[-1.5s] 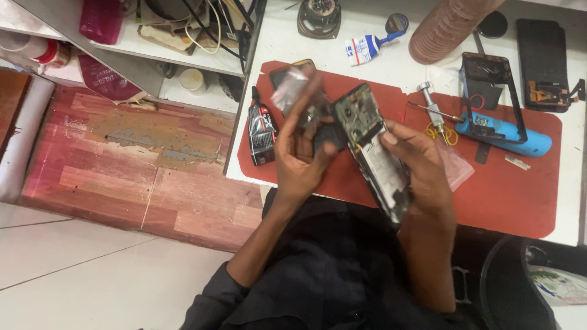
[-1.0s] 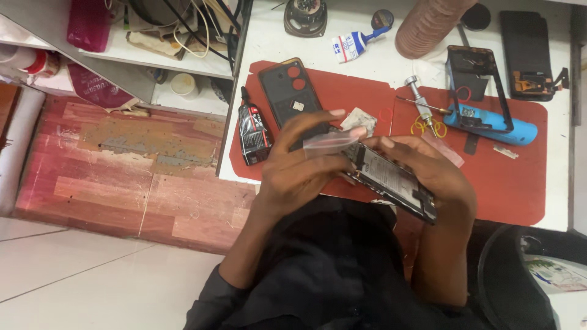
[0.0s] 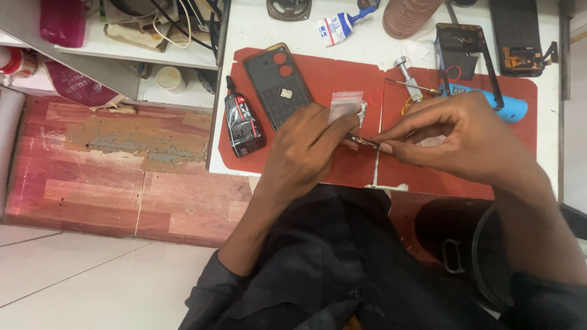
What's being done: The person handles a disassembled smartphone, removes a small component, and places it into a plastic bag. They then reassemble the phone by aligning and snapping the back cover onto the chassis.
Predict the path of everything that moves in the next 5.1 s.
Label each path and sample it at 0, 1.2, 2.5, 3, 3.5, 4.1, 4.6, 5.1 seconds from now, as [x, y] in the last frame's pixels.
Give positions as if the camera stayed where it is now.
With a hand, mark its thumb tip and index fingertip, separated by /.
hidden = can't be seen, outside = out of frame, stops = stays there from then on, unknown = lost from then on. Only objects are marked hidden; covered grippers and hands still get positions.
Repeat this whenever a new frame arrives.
small clear zip bag with parts: [346, 107] [350, 102] [352, 99] [351, 99] [352, 99] [353, 101] [353, 103] [352, 136]
left hand: [351, 139]/[353, 114] [345, 131]/[355, 109] [340, 130]/[356, 110] [342, 127]/[357, 110] [344, 129]/[356, 111] [348, 131]/[358, 112] [343, 131]/[357, 113] [361, 154]/[360, 141]
right hand: [391, 155]/[385, 143] [397, 144]/[388, 134] [397, 142]/[389, 132] [395, 142]/[387, 134] [398, 143]/[389, 132] [399, 145]/[391, 135] [398, 147]/[392, 139] [389, 137]/[372, 117]

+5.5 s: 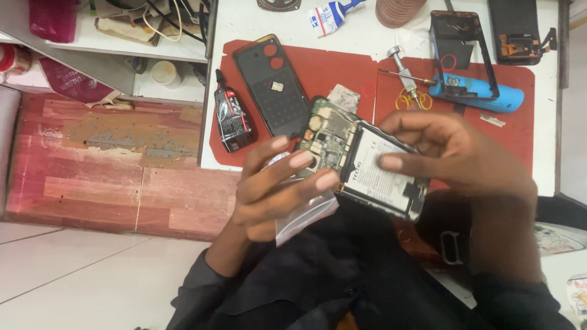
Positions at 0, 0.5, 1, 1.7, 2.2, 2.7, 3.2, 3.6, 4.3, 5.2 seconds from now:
opened smartphone with exposed battery and circuit board: [365, 159] [369, 173] [365, 165] [363, 172] [362, 163] [362, 162] [360, 148] [358, 128] [364, 128] [363, 129]
small clear zip bag with parts: [301, 204] [304, 205] [319, 171] [312, 174] [296, 163] [319, 125] [210, 99] [250, 99] [283, 98] [302, 106]
left hand: [337, 194]/[339, 194] [341, 197]/[341, 192] [357, 176]/[354, 164] [355, 178]/[351, 169] [330, 144]/[337, 147] [337, 129]/[355, 121] [239, 110]/[240, 95] [263, 104]/[242, 65] [295, 95]/[300, 84] [336, 109]/[329, 93]
right hand: [386, 167]/[372, 155] [386, 147]/[364, 147] [383, 139]/[373, 148] [385, 148]/[365, 149] [388, 133]/[371, 150] [380, 133]/[362, 138] [382, 111]/[366, 128] [380, 101]/[365, 103] [385, 104]/[372, 103] [379, 110]/[370, 101]

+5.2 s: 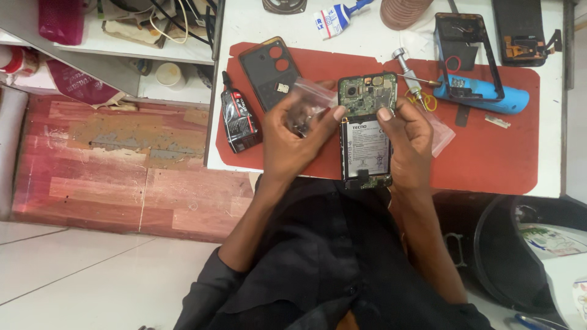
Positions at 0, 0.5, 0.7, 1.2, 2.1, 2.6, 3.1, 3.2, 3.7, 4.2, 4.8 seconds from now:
small clear zip bag with parts: [307, 108] [317, 111] [314, 114] [298, 106] [299, 106] [307, 103] [120, 87] [98, 85] [88, 88] [88, 90] [94, 92]
left hand: [341, 111]/[334, 96] [342, 111]/[339, 109] [342, 114]/[338, 108] [292, 97]/[321, 91] [288, 101]/[317, 93] [301, 97]/[287, 57] [99, 91]/[88, 59] [69, 89]/[53, 62] [60, 96]/[62, 98] [66, 98]/[65, 96] [81, 102]/[80, 98]
right hand: [383, 112]/[374, 104] [378, 114]/[373, 107] [382, 114]/[374, 106] [389, 111]/[379, 105] [387, 110]/[378, 104] [388, 108]/[379, 101] [394, 105]/[383, 91] [394, 106]/[383, 90] [386, 106]/[377, 95] stops

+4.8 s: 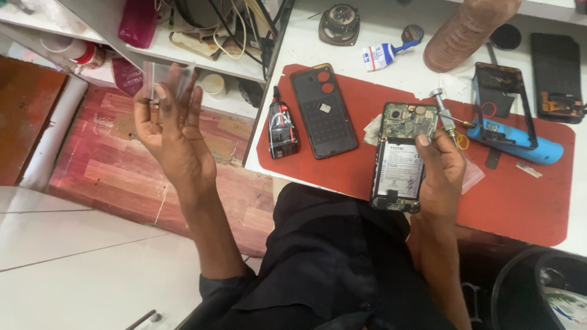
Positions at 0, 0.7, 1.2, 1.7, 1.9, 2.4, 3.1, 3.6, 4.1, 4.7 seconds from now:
small clear zip bag with parts: [170, 84] [139, 95] [161, 99] [189, 92] [216, 96] [256, 102] [186, 98] [173, 98] [183, 96] [206, 93]
left hand: [160, 91]/[155, 87] [135, 102]/[129, 97] [143, 99]/[145, 88] [193, 93]/[164, 77] [215, 96]/[190, 81] [251, 100]/[234, 82] [195, 106]/[176, 104] [179, 103]/[159, 111] [192, 101]/[169, 107] [211, 101]/[192, 94]
right hand: [421, 138]/[413, 127] [418, 135]/[410, 133] [418, 138]/[409, 132] [417, 137]/[410, 134] [416, 135]/[409, 134] stops

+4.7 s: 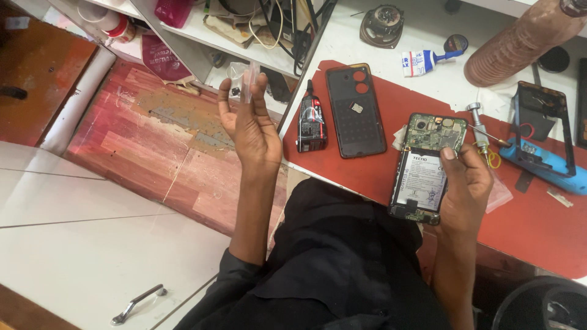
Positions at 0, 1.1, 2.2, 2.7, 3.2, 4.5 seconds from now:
opened smartphone with exposed battery and circuit board: [427, 169] [415, 166] stops
small clear zip bag with parts: [242, 82] [265, 84] [363, 159] [383, 163] [382, 165] [387, 166]
left hand: [247, 90]/[228, 81] [279, 94]/[245, 68] [392, 170]/[372, 128] [393, 163]/[391, 141] [408, 162]/[409, 155] [402, 167]/[405, 154]
right hand: [447, 152]/[440, 151] [430, 143]/[422, 140] [436, 156]/[449, 146] [412, 180]/[413, 170] [412, 178]/[412, 170] [412, 166]/[413, 165]

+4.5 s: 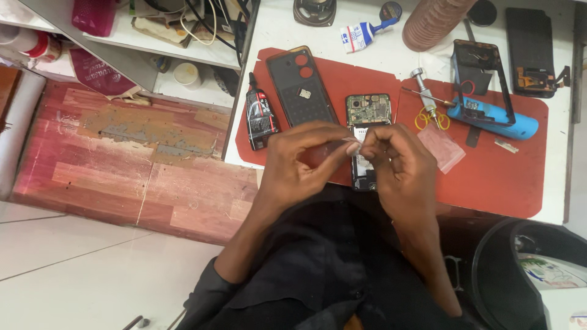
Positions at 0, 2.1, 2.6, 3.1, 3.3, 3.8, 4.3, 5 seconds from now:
opened smartphone with exposed battery and circuit board: [370, 140] [370, 140] [370, 140] [370, 140] [370, 140] [369, 140] [412, 130] [342, 170]
left hand: [351, 147]/[352, 133] [343, 140]/[350, 127] [345, 140]/[350, 129] [318, 127]/[322, 113] [312, 126]/[315, 112] [319, 127]/[322, 115] [346, 137]/[346, 115] [331, 194]/[355, 155]

